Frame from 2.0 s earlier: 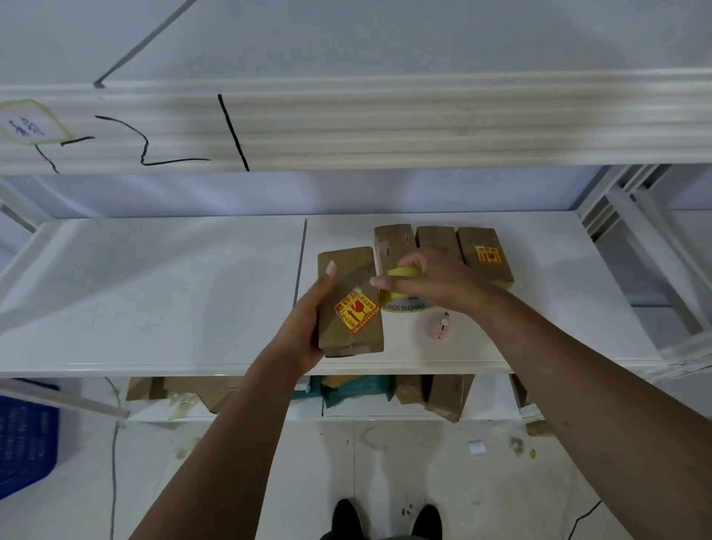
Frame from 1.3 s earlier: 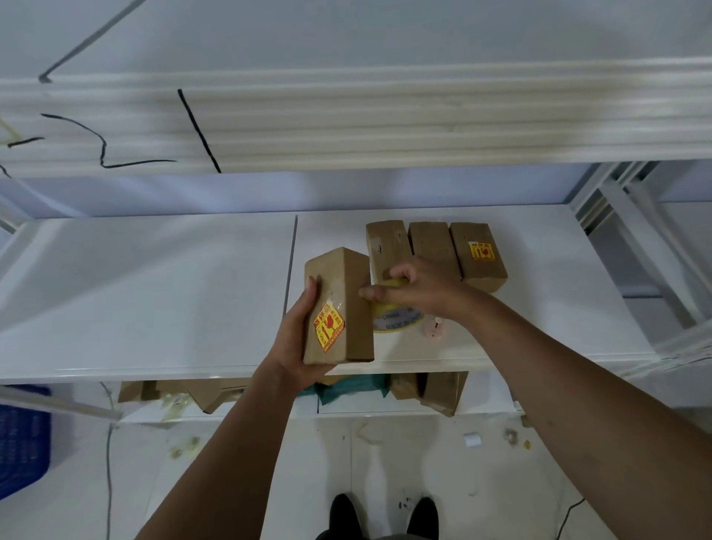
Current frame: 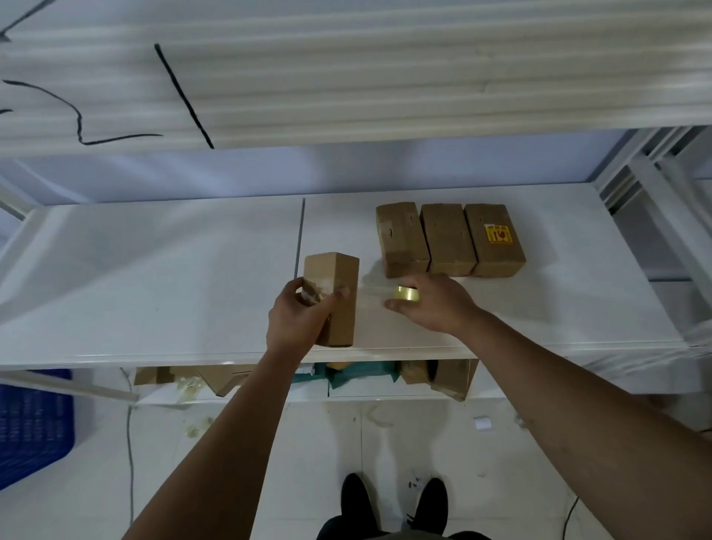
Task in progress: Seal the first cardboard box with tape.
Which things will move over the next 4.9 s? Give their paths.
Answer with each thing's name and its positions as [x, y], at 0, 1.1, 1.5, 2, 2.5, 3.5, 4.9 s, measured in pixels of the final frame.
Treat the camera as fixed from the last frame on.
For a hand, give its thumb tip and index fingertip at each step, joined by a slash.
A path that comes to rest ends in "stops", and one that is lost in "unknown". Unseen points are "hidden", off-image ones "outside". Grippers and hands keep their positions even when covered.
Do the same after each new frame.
cardboard box with shipping label and fragile sticker: [332, 297] [328, 289] [328, 287] [332, 287] [327, 280] [359, 271] [368, 257]
yellow tape roll: [408, 294] [383, 289] stops
small pink box cutter: hidden [457, 287] [370, 291] [369, 288] [366, 297] [448, 303] [448, 303]
left hand: [345, 288]/[317, 283] [350, 281]/[312, 281] [345, 276]/[313, 277] [344, 274]/[314, 277] [337, 265]/[323, 279] [341, 254]/[357, 255] [350, 241]/[358, 243]
right hand: [384, 302]/[398, 281] [448, 292]/[456, 289] [358, 293]/[372, 289] [357, 289]/[368, 287] [355, 302]/[362, 300] [360, 245]/[376, 236] [375, 236]/[379, 230]

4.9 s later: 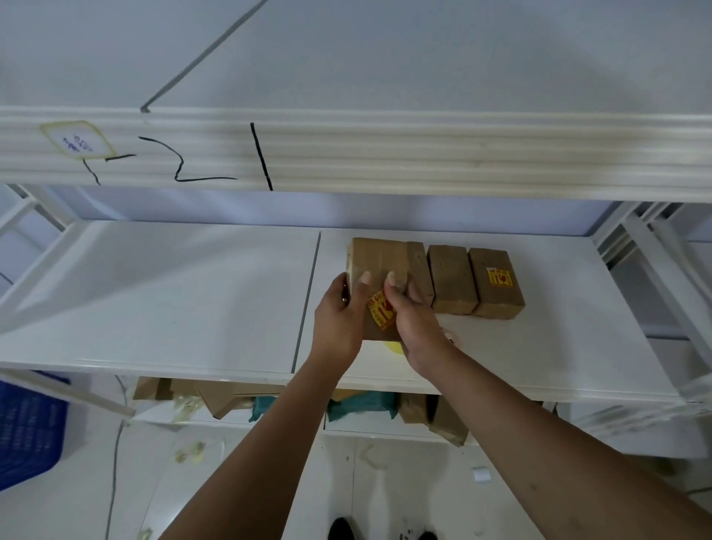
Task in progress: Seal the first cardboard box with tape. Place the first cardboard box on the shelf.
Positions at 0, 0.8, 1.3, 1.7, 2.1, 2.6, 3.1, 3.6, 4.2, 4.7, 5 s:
cardboard box with shipping label and fragile sticker: [377, 288] [351, 298] [287, 296] [176, 303] [85, 298] [16, 284] [36, 263] [65, 252] [81, 247] stops
left hand: [363, 272]/[370, 275] [334, 292]/[358, 291] [239, 303]/[256, 299] [101, 339]/[124, 317] [6, 330]/[18, 310] outside outside outside/[2, 249] [24, 264]/[23, 246] [31, 262]/[40, 247] [27, 260]/[35, 245]
right hand: [385, 269]/[388, 264] [380, 292]/[375, 281] [293, 295]/[302, 266] [155, 307]/[168, 281] [55, 295]/[69, 271] outside outside/[14, 252] [19, 253]/[51, 248] [59, 253]/[68, 244] [55, 251]/[64, 243] [55, 248]/[89, 242]

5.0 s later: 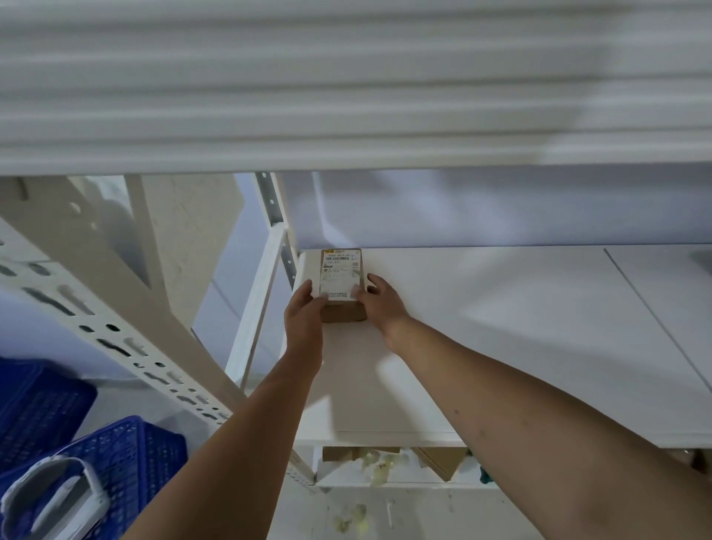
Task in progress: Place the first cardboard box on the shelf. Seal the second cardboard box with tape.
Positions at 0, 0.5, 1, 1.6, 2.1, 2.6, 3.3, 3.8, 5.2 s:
left hand: [328, 302]/[325, 282] [438, 287]/[445, 274] outside outside outside outside outside outside outside
right hand: [352, 285]/[364, 276] [468, 280]/[462, 290] outside outside outside outside outside outside outside

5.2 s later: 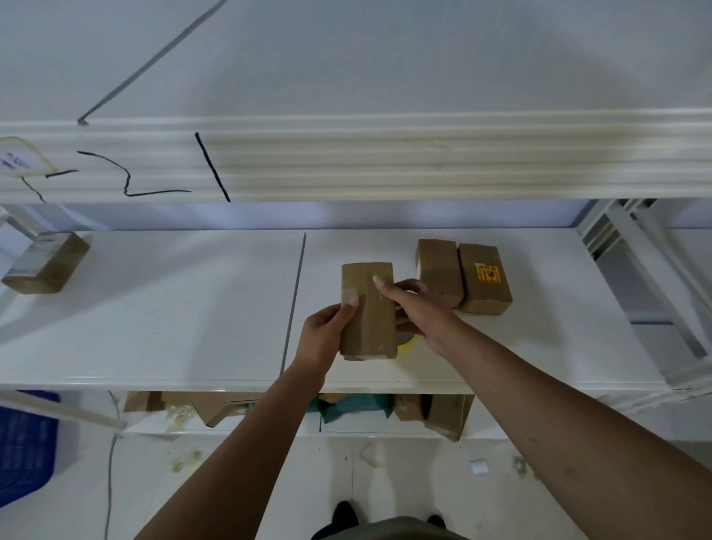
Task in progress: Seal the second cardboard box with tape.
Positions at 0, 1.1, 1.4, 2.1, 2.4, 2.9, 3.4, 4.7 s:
plain brown cardboard box: [368, 311] [333, 311] stops
yellow tape roll: [404, 341] [391, 327] [396, 325] [384, 322] [367, 315] [372, 285] stops
left hand: [353, 298]/[358, 304] [320, 296]/[305, 295] [372, 320]/[378, 303] [348, 316]/[349, 308] [317, 324]/[322, 322] [311, 302]/[314, 301] [316, 296]/[302, 289] [316, 304]/[303, 300]
right hand: [374, 279]/[384, 289] [386, 353]/[388, 335] [388, 350]/[397, 332] [389, 345]/[392, 326] [355, 330]/[379, 322] [351, 279]/[378, 283] [344, 282]/[370, 276] [345, 268]/[370, 283]

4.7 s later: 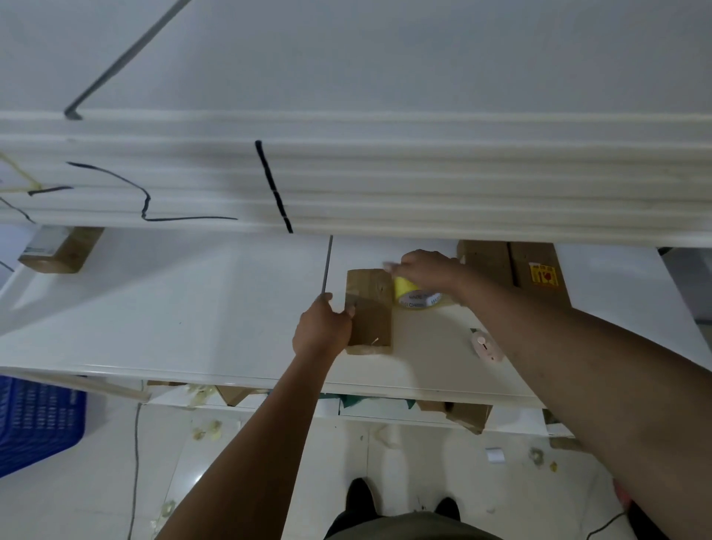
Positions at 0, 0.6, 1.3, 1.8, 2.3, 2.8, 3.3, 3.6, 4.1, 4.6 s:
plain brown cardboard box: [368, 311] [375, 311] [361, 321] [361, 320] [366, 324] [365, 328] stops
yellow tape roll: [416, 292] [443, 302] [438, 308] [432, 290] [415, 298] stops
small pink box cutter: [486, 346] [486, 346] [486, 346] [485, 343] [484, 339] [482, 341] [399, 308] stops
left hand: [349, 302]/[334, 295] [386, 282]/[373, 289] [365, 289]/[365, 307] [366, 289]/[343, 296] [372, 292]/[351, 305] [368, 294]/[352, 307] [364, 295]/[351, 307] stops
right hand: [382, 263]/[409, 281] [425, 283]/[449, 304] [413, 290]/[444, 307] [415, 312]/[418, 294] [486, 335]/[504, 337] [475, 342]/[489, 343] [393, 307]/[400, 313] [385, 302]/[394, 299] [386, 308]/[390, 302] [391, 302]/[397, 299]

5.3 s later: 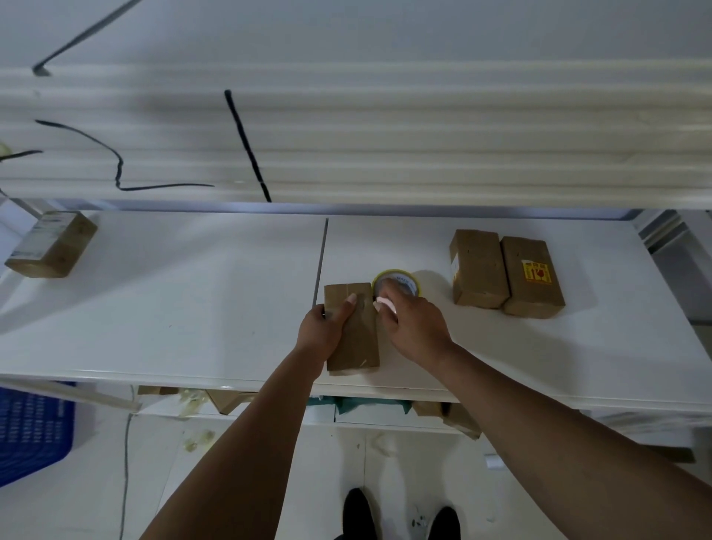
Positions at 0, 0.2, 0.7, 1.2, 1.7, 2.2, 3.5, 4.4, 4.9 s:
plain brown cardboard box: [352, 328] [352, 328] [349, 327] [352, 328] [349, 327] [351, 327] [341, 327] [342, 322] [384, 302]
yellow tape roll: [395, 287] [395, 287] [395, 287] [395, 287] [395, 287] [395, 287] [395, 287] [413, 299] [436, 292]
small pink box cutter: [385, 304] [389, 305] [390, 311] [402, 294] [388, 301] [381, 300] [443, 312] [456, 317] [464, 321]
left hand: [350, 294]/[340, 310] [350, 294]/[340, 309] [349, 293]/[343, 309] [355, 295]/[345, 308] [350, 293]/[343, 309] [351, 294]/[342, 309] [341, 294]/[337, 308] [341, 287]/[340, 305] [386, 263]/[381, 273]
right hand: [379, 304]/[381, 297] [385, 304]/[386, 297] [393, 308]/[399, 312] [403, 298]/[403, 294] [382, 297]/[386, 299] [383, 295]/[384, 296] [439, 325]/[442, 306] [421, 324]/[416, 308] [419, 270]/[388, 281]

